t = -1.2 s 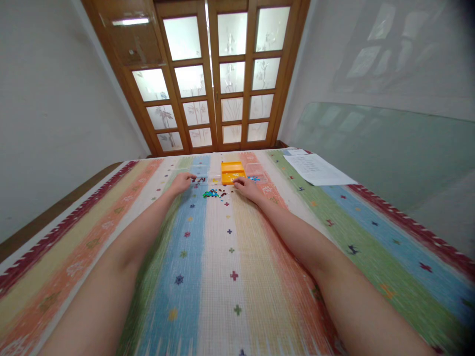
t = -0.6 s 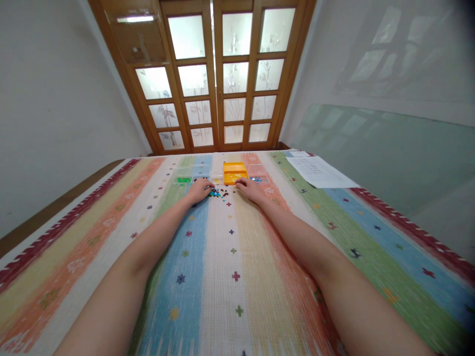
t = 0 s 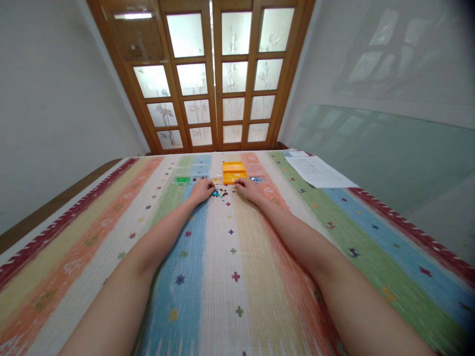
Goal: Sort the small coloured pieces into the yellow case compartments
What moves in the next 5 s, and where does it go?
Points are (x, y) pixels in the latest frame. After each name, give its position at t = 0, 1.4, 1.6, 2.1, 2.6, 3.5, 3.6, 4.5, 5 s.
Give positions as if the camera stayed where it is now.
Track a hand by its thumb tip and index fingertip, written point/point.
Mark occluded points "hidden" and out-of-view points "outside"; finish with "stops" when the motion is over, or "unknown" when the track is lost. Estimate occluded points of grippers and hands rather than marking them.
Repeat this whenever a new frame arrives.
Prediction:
small blue piece: hidden (229, 186) (250, 174) (259, 173) hidden hidden hidden hidden hidden
small green piece: hidden hidden hidden hidden hidden (206, 194) (206, 194) (206, 191) (187, 178)
left hand: (214, 188)/(215, 190) (221, 191)/(222, 191) (222, 195)/(226, 196) (225, 198)/(230, 199) (206, 185)/(212, 181) unknown
right hand: (237, 185)/(233, 185) (232, 187)/(230, 187) (249, 175)/(247, 175) (259, 174)/(257, 176) (251, 176)/(248, 179) (243, 181)/(241, 184) (243, 181)/(241, 184) (241, 182)/(240, 186) (237, 186)/(236, 188)

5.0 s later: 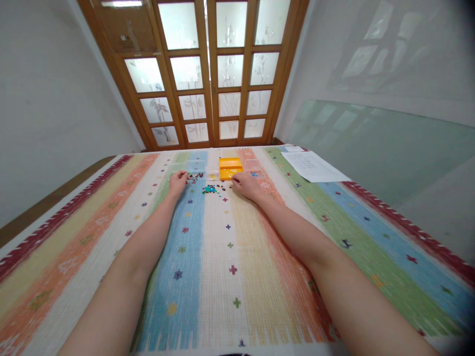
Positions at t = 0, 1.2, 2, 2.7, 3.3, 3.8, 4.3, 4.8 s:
left hand: (189, 173)/(189, 175) (200, 180)/(205, 179) (215, 190)/(218, 190) (217, 191)/(222, 190) (221, 195)/(227, 192) (222, 196)/(228, 193) (220, 195)/(226, 191) (218, 192)/(221, 190)
right hand: (234, 181)/(233, 184) (225, 190)/(225, 191) (232, 181)/(231, 182) (241, 175)/(237, 172) (237, 186)/(234, 187) (237, 181)/(236, 183) (243, 173)/(240, 168) (236, 181)/(233, 181)

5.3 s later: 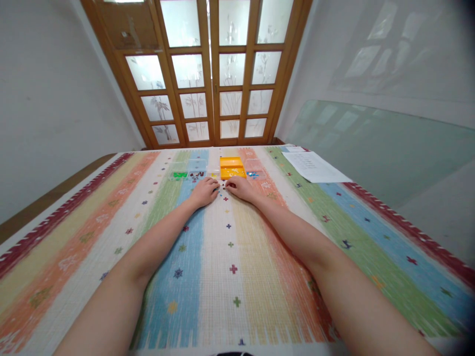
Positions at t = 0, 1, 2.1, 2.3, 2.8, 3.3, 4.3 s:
left hand: (218, 191)/(222, 189) (225, 196)/(230, 196) (222, 194)/(231, 193) (221, 192)/(230, 190) (197, 177)/(205, 169) (189, 177)/(192, 175) (194, 173)/(194, 172)
right hand: (228, 188)/(225, 188) (239, 176)/(236, 174) (243, 173)/(238, 171) (242, 173)/(237, 172) (241, 174)/(236, 173) (240, 175)/(235, 175) (238, 177)/(233, 178)

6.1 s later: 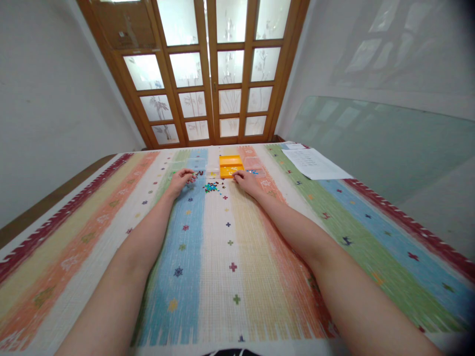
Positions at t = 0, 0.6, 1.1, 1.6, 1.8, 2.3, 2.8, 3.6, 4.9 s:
left hand: (193, 175)/(194, 174) (174, 173)/(175, 170) (200, 184)/(201, 183) (204, 184)/(205, 184) (200, 178)/(202, 179) (196, 174)/(197, 173) (196, 175)/(196, 168) (205, 182)/(209, 175) (208, 185)/(212, 185)
right hand: (237, 177)/(232, 177) (237, 177)/(232, 177) (237, 177)/(232, 178) (230, 183)/(225, 183) (227, 187)/(222, 185) (227, 187)/(222, 186) (226, 188)/(222, 186) (223, 189)/(219, 188) (234, 177)/(231, 173)

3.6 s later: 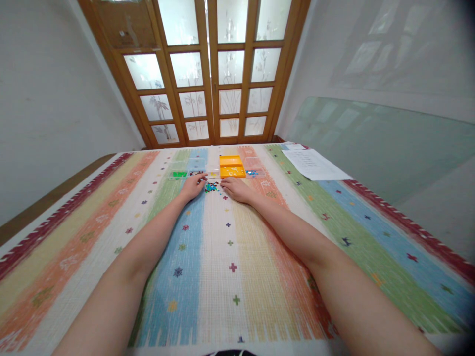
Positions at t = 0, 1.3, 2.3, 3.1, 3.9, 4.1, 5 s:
left hand: (204, 182)/(209, 175) (208, 185)/(212, 185) (202, 181)/(207, 179) (204, 181)/(210, 177) (224, 192)/(228, 188) (218, 185)/(222, 179) (209, 183)/(213, 177)
right hand: (223, 189)/(219, 188) (234, 177)/(231, 174) (232, 179)/(229, 176) (229, 180)/(226, 180) (231, 179)/(227, 180) (230, 180)/(227, 180) (227, 186)/(224, 188)

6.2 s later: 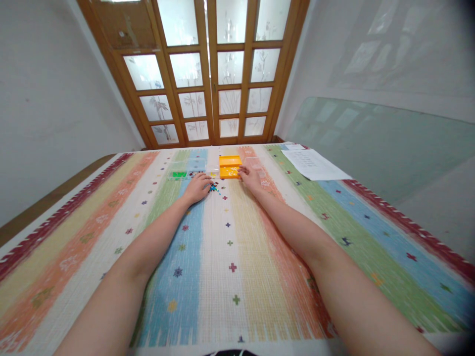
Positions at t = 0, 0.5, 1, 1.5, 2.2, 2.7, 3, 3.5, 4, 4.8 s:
small blue piece: hidden (220, 192) (220, 191) (254, 167) hidden hidden hidden hidden hidden hidden
left hand: (210, 186)/(215, 185) (210, 185)/(214, 184) (208, 184)/(213, 184) (215, 188)/(220, 186) (221, 193)/(226, 192) (220, 191)/(224, 192) (221, 192)/(224, 193) (221, 193)/(225, 194) (219, 190)/(223, 192) (198, 179)/(202, 174)
right hand: (240, 172)/(238, 168) (224, 189)/(223, 190) (222, 193)/(220, 194) (255, 167)/(254, 168) (249, 171)/(247, 170) (247, 172)/(244, 171) (245, 172)/(243, 173) (244, 173)/(241, 172) (242, 174)/(240, 173) (236, 178)/(233, 178)

